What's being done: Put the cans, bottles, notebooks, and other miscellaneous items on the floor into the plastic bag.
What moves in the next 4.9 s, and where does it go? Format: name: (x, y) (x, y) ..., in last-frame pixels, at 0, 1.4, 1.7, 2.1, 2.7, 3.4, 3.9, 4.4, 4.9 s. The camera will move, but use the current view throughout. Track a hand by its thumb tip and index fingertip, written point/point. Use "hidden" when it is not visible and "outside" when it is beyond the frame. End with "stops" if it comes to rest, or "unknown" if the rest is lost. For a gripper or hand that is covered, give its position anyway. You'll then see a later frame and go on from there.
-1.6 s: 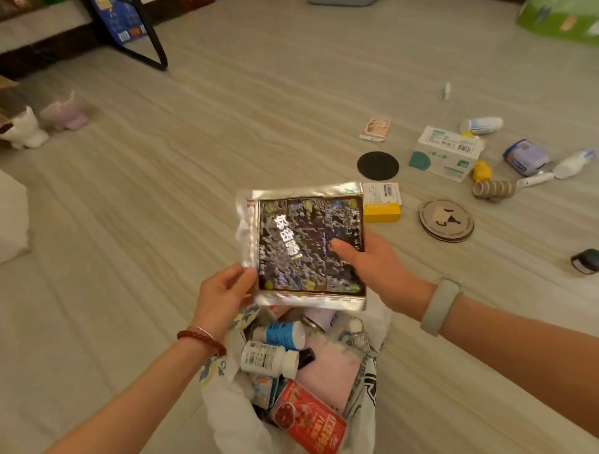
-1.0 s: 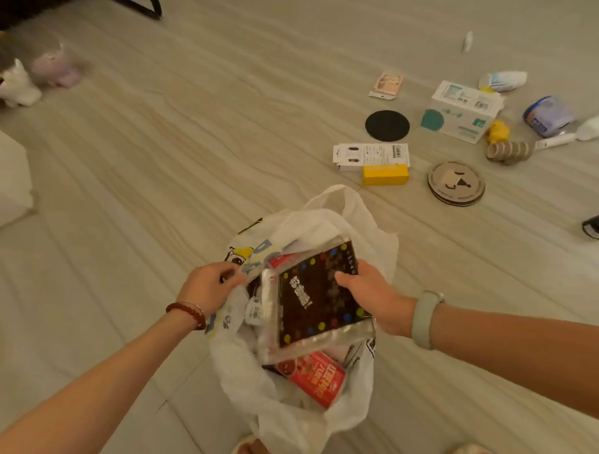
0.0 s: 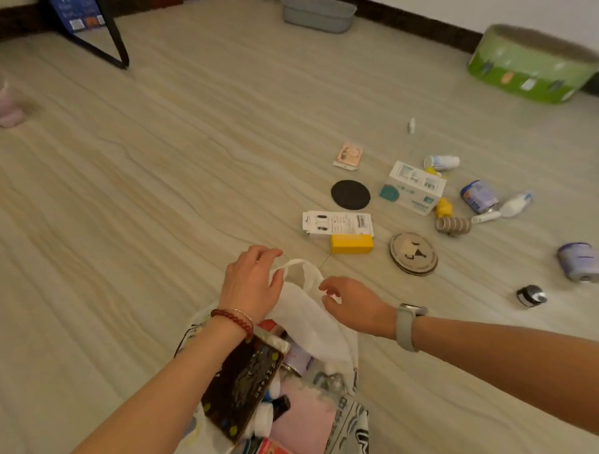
yellow box: (352, 244) (306, 345) (241, 409) (218, 391) (196, 410) stops
round animal-face coasters: (413, 253) (372, 267) (321, 358) (261, 349) (231, 356) (224, 367) (219, 375) stops
flat white product box: (338, 223) (338, 223) (338, 223) (338, 223) (338, 223) (341, 222) (370, 263) (346, 293) (231, 392)
striped twine roll: (453, 225) (453, 225) (453, 225) (453, 225) (453, 225) (454, 221) (430, 253) (405, 279) (295, 345)
left hand: (279, 266)/(279, 247) (329, 353)/(301, 331) (265, 425)/(232, 411) (232, 416)/(211, 405) (281, 376)/(268, 367) (359, 240)/(350, 213) (386, 277)/(376, 242) (371, 314)/(339, 271) (274, 415)/(212, 400)
right hand: (321, 294)/(318, 285) (396, 270)/(398, 256) (341, 349)/(334, 338) (285, 335)/(277, 310) (314, 336)/(293, 326) (453, 239)/(450, 216) (424, 272)/(425, 249) (389, 293)/(390, 263) (289, 352)/(268, 319)

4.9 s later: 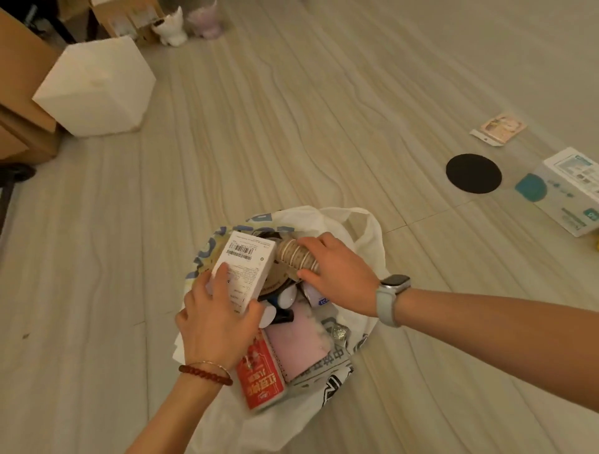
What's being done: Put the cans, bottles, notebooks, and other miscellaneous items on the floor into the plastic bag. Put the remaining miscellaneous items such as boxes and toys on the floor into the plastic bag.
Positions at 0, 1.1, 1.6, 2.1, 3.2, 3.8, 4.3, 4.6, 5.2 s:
white plastic bag: (281, 328) (285, 323) (287, 314) stops
flat white product box: (241, 270) (295, 283) (298, 258) (297, 252) hidden hidden (289, 259) stops
striped twine roll: (298, 256) (270, 249) stops
small dark jar: hidden hidden hidden hidden outside (585, 292) (344, 284) (279, 330) (264, 321)
purple can with blue rim: hidden hidden hidden hidden outside outside (454, 287) (346, 330) (301, 308)
left hand: (258, 301)/(226, 264) (302, 320)/(299, 282) (290, 301)/(298, 276) (313, 264)/(315, 251) outside (598, 305)/outside (362, 299)/(361, 268) (287, 348)/(280, 325) (277, 346)/(269, 321)
right hand: (298, 266)/(295, 232) (390, 244)/(393, 248) (373, 244)/(371, 216) (353, 241)/(341, 216) outside outside (462, 286)/(462, 257) (351, 337)/(338, 300) (328, 342)/(311, 306)

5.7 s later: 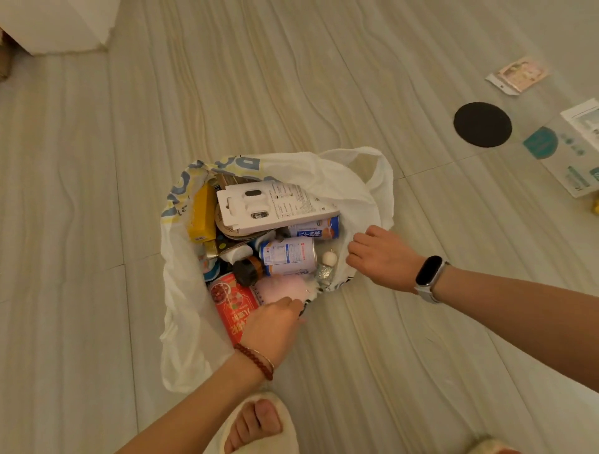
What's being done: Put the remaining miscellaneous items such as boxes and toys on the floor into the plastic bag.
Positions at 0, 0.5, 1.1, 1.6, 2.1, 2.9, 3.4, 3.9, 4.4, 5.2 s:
white plastic bag: (271, 262) (254, 219) (241, 197) (267, 231) (267, 246) stops
white and teal box: (568, 150) (568, 150) (568, 150) (568, 150) (568, 150) (571, 150) (563, 166) (514, 208) (296, 201) (180, 240)
yellow animal toy: outside outside outside outside outside outside outside outside (396, 180) (241, 261)
left hand: (305, 314)/(292, 309) (268, 235)/(257, 237) (235, 184)/(231, 179) (292, 255)/(287, 247) (477, 149)/(476, 135) (562, 211)/outside (577, 210)/outside (552, 224)/(572, 178) (332, 213)/(308, 144) (196, 250)/(159, 194)
right hand: (364, 252)/(367, 264) (305, 195)/(309, 198) (301, 145)/(304, 154) (330, 230)/(327, 237) (516, 159)/(509, 140) outside outside outside (385, 190)/(382, 159) (296, 200)/(300, 159)

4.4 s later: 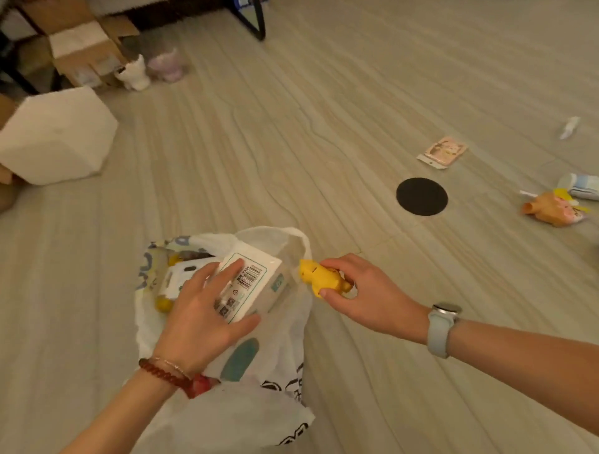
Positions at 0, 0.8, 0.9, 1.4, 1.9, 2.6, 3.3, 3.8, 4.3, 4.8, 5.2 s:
white plastic bag: (229, 346) (229, 346) (229, 346) (238, 342) (241, 335) (230, 329) stops
white and teal box: (243, 304) (140, 356) (163, 347) (220, 332) (227, 295) (204, 292) stops
yellow animal toy: (323, 278) (214, 362) stops
white tube: outside outside outside outside outside outside outside outside (421, 198) (203, 360) (229, 372)
white bottle with blue label: outside outside outside outside outside outside outside outside (479, 184) (221, 315) (222, 365)
left hand: (268, 318)/(245, 256) (146, 371)/(116, 317) (164, 375)/(144, 313) (228, 364)/(229, 315) (227, 304)/(231, 264) (239, 191)/(241, 175) (596, 277)/(585, 264) outside (416, 200)/(403, 187) (198, 369)/(190, 356) (217, 354)/(208, 344)
right hand: (318, 286)/(314, 257) (248, 299)/(248, 263) (259, 288)/(271, 264) (275, 274)/(283, 280) (254, 255)/(254, 254) (288, 199)/(287, 184) outside outside (461, 213)/(458, 184) (252, 320)/(230, 280) (261, 325)/(246, 328)

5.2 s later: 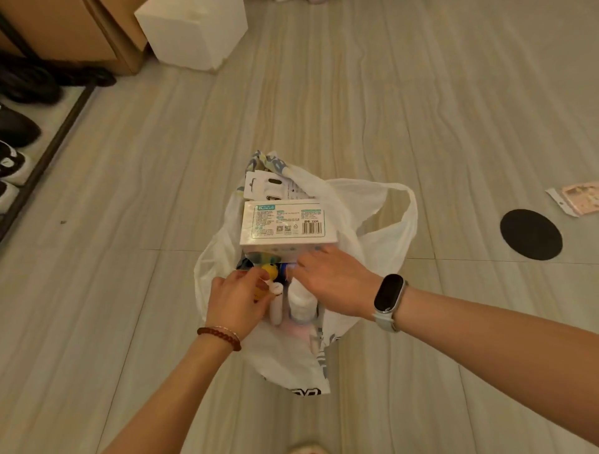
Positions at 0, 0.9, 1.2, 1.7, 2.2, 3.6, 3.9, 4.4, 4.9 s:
small white spray bottle: outside outside outside outside outside outside outside outside (367, 199)
pink card packet: (578, 198) (578, 198) (578, 198) (578, 198) (578, 198) outside outside outside (214, 113)
left hand: (272, 283)/(267, 271) outside unknown
right hand: (323, 279)/(308, 275) outside unknown

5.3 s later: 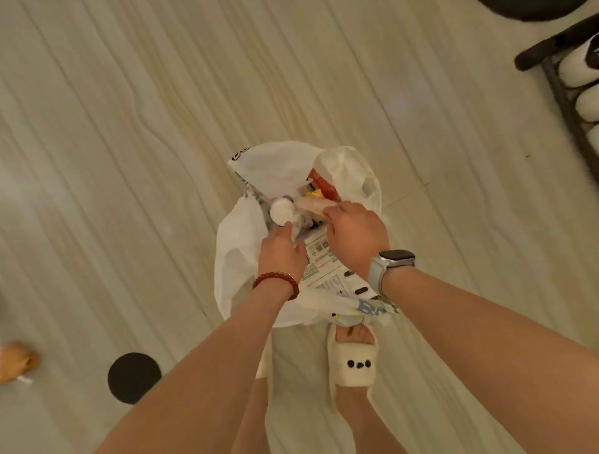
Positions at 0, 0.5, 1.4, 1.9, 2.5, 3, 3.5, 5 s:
ice-cream-shaped toy fan: (16, 361) (16, 361) (16, 361) outside outside outside (232, 242) hidden
black round mat: (134, 377) (134, 377) (134, 377) (129, 389) (89, 367) (80, 365) (310, 211) hidden
left hand: (298, 240)/(292, 227) (194, 306)/(180, 270) outside (55, 357)/(17, 352) (32, 398)/(18, 387) outside (241, 267)/(235, 234) unknown
right hand: (335, 221)/(329, 208) (289, 272)/(276, 234) outside (121, 377)/(120, 362) (94, 358)/(99, 349) (122, 371)/(135, 351) (333, 244)/(340, 233) unknown

